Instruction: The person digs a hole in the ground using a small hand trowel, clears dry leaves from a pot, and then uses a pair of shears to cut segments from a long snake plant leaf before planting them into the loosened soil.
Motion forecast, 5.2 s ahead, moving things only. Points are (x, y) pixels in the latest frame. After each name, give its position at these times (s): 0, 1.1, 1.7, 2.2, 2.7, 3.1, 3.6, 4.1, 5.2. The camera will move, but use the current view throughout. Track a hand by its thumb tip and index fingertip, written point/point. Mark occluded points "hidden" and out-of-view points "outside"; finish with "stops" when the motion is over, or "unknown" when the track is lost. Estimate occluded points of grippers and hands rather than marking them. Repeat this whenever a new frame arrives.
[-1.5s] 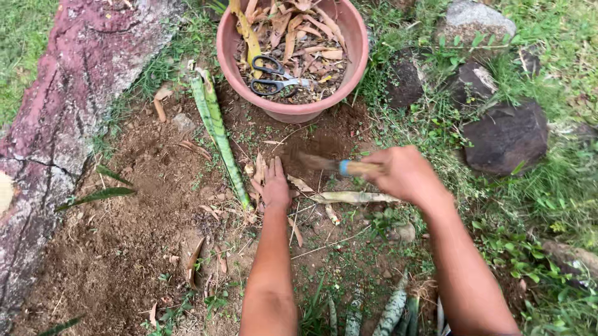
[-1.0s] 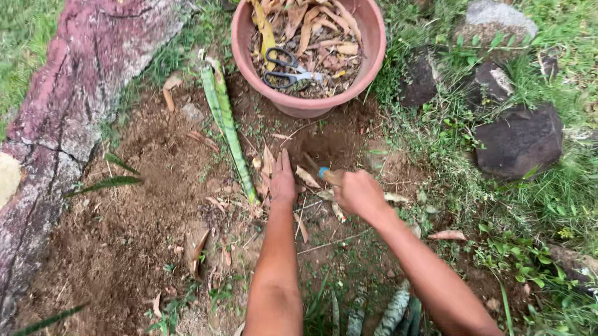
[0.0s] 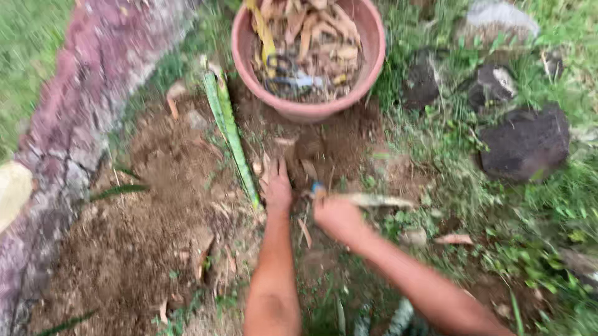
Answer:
wooden-handled garden knife with blue band: (317, 188) (358, 158) (327, 168) (354, 150) (361, 159) (330, 177) (349, 159) (377, 151) (371, 168)
left hand: (296, 190)/(281, 158) (295, 192)/(281, 157) (285, 190)/(281, 159) (296, 193)/(283, 155) (292, 199)/(278, 161) (290, 199)/(279, 162) (300, 197)/(282, 160) (299, 198)/(280, 161) (317, 161)/(314, 146)
right hand: (325, 203)/(321, 184) (371, 171)/(365, 160) (339, 181)/(337, 177) (369, 154)/(374, 148) (382, 163)/(383, 156) (351, 190)/(348, 183) (363, 162)/(363, 156) (401, 159)/(395, 151) (400, 184)/(393, 170)

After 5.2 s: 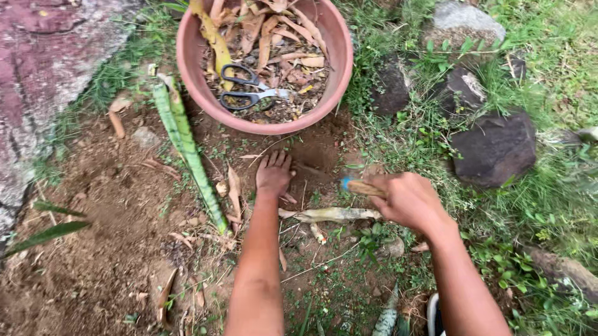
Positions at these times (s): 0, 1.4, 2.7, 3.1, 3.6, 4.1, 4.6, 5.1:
wooden-handled garden knife with blue band: (347, 184) (296, 214) (307, 200) (329, 185) (312, 195) (307, 207) (326, 178) (324, 176)
left hand: (293, 171)/(290, 155) (270, 177)/(270, 161) (287, 206)/(260, 168) (283, 203)/(255, 163) (281, 204)/(252, 166) (282, 201)/(255, 165) (282, 184)/(263, 162) (277, 173)/(284, 160)
right hand: (377, 200)/(369, 186) (304, 229)/(302, 213) (317, 227)/(316, 216) (351, 193)/(346, 186) (323, 212)/(317, 195) (309, 221)/(309, 210) (328, 182)/(338, 179) (339, 185)/(341, 181)

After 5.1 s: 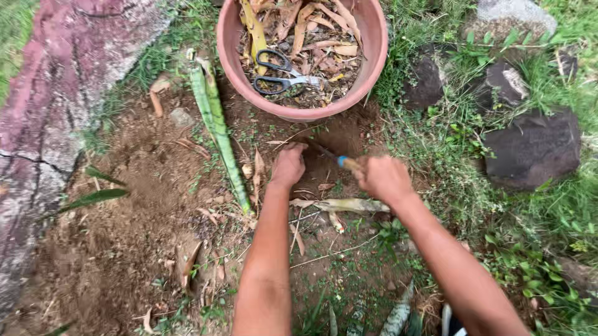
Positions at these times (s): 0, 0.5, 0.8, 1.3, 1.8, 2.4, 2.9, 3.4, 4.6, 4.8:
wooden-handled garden knife with blue band: (342, 161) (368, 161) (362, 164) (329, 180) (339, 156) (353, 156) (362, 155) (339, 164) (403, 139) (403, 139)
black-handled scissors: (285, 77) (285, 77) (285, 77) (285, 77) (285, 77) (285, 77) (285, 77) (285, 77) (291, 79) (359, 70)
terracotta-colored plastic pot: (302, 47) (302, 47) (302, 47) (302, 47) (302, 47) (302, 47) (302, 47) (302, 47) (319, 60) (293, 42)
left hand: (295, 158)/(303, 145) (314, 166)/(307, 155) (307, 177)/(299, 176) (290, 160)/(283, 145) (308, 201)/(272, 151) (305, 202)/(275, 152) (308, 203)/(280, 150) (302, 177)/(275, 145) (292, 127)/(246, 111) (276, 101)/(227, 91)
right hand: (356, 171)/(358, 167) (390, 176)/(390, 164) (387, 178)/(379, 162) (342, 189)/(333, 179) (354, 164)/(352, 159) (375, 160)/(374, 159) (383, 167)/(380, 161) (367, 170)/(368, 158) (300, 82)/(294, 37) (356, 69)/(359, 53)

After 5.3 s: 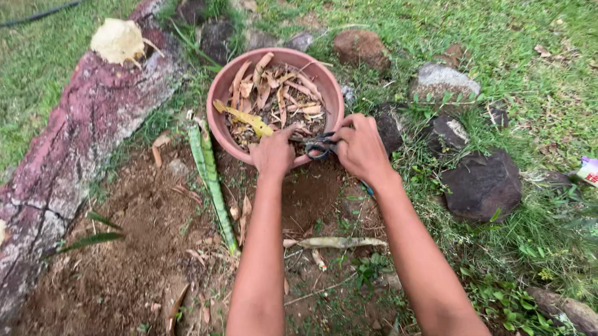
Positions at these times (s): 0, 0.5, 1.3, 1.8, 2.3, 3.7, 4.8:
black-handled scissors: (316, 144) (341, 136) (356, 131) (362, 132) (365, 129) (305, 232) (296, 229)
handful of dry brown leaves: (297, 93) (297, 93) (304, 83) (316, 86) (317, 88) (286, 210) (284, 206)
long yellow leaf: (247, 119) (238, 128) stops
left hand: (284, 150)/(295, 137) (275, 127)/(278, 111) (293, 109)/(296, 104) (303, 100)/(310, 92) (304, 102)/(308, 98) (283, 220)/(276, 221) (269, 213)/(261, 191)
right hand: (342, 140)/(334, 135) (348, 158)/(370, 149) (362, 156)/(372, 152) (367, 158)/(375, 155) (367, 157)/(376, 155) (296, 240)/(320, 245) (287, 235)/(309, 243)

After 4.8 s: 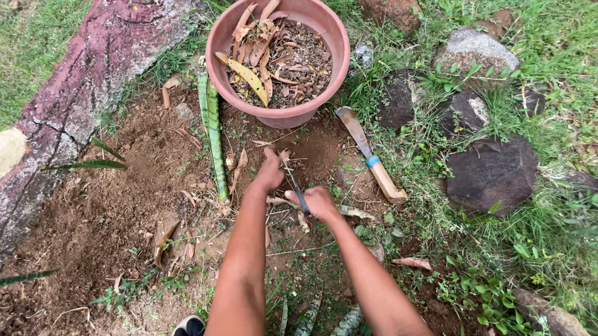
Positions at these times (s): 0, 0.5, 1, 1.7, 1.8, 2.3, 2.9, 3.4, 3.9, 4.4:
handful of dry brown leaves: (283, 161) (292, 166) (281, 160) (278, 162) (274, 162) (283, 163) (284, 169) (280, 162) (287, 163) (268, 161)
left hand: (275, 172)/(271, 149) (286, 170)/(289, 170) (283, 164)/(283, 166) (277, 164)/(281, 164) (275, 161)/(278, 160) (285, 164)/(284, 168) (285, 170)/(284, 174) (277, 163)/(279, 163) (289, 165)/(284, 160) (271, 163)/(267, 157)
right hand: (287, 195)/(310, 207) (297, 188)/(313, 204) (299, 198)/(313, 210) (297, 196)/(312, 213) (296, 201)/(310, 212) (292, 194)/(316, 204) (294, 195)/(313, 207) (296, 205)/(309, 201) (295, 195)/(312, 207) (302, 195)/(315, 209)

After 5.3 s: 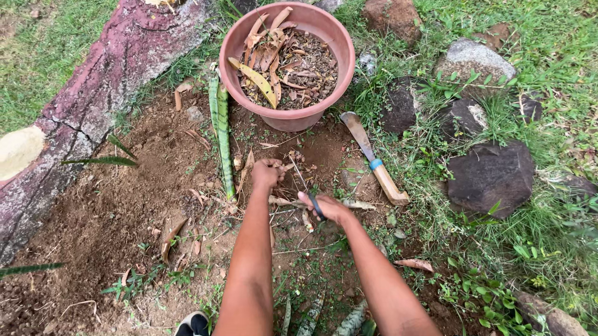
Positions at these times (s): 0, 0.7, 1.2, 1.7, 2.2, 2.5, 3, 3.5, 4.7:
black-handled scissors: (307, 191) (304, 193) (304, 194) (299, 193) (305, 196) (295, 196) (299, 191) stops
handful of dry brown leaves: (282, 168) (281, 166) (286, 172) (285, 173) (279, 167) (276, 163) (271, 157) (264, 168) (277, 167)
left hand: (279, 170)/(279, 164) (279, 168)/(281, 163) (286, 172)/(286, 169) (282, 167)/(280, 169) (238, 149)/(237, 149) (260, 152)/(248, 149) (275, 158)/(269, 155) (273, 164)/(271, 160) (282, 163)/(281, 165)
right hand: (301, 195)/(312, 210) (298, 198)/(311, 215) (295, 197)/(315, 213) (293, 201)/(317, 212) (300, 200)/(307, 219) (288, 204)/(296, 212) (291, 194)/(308, 210) (292, 200)/(312, 216) (291, 197)/(303, 210)

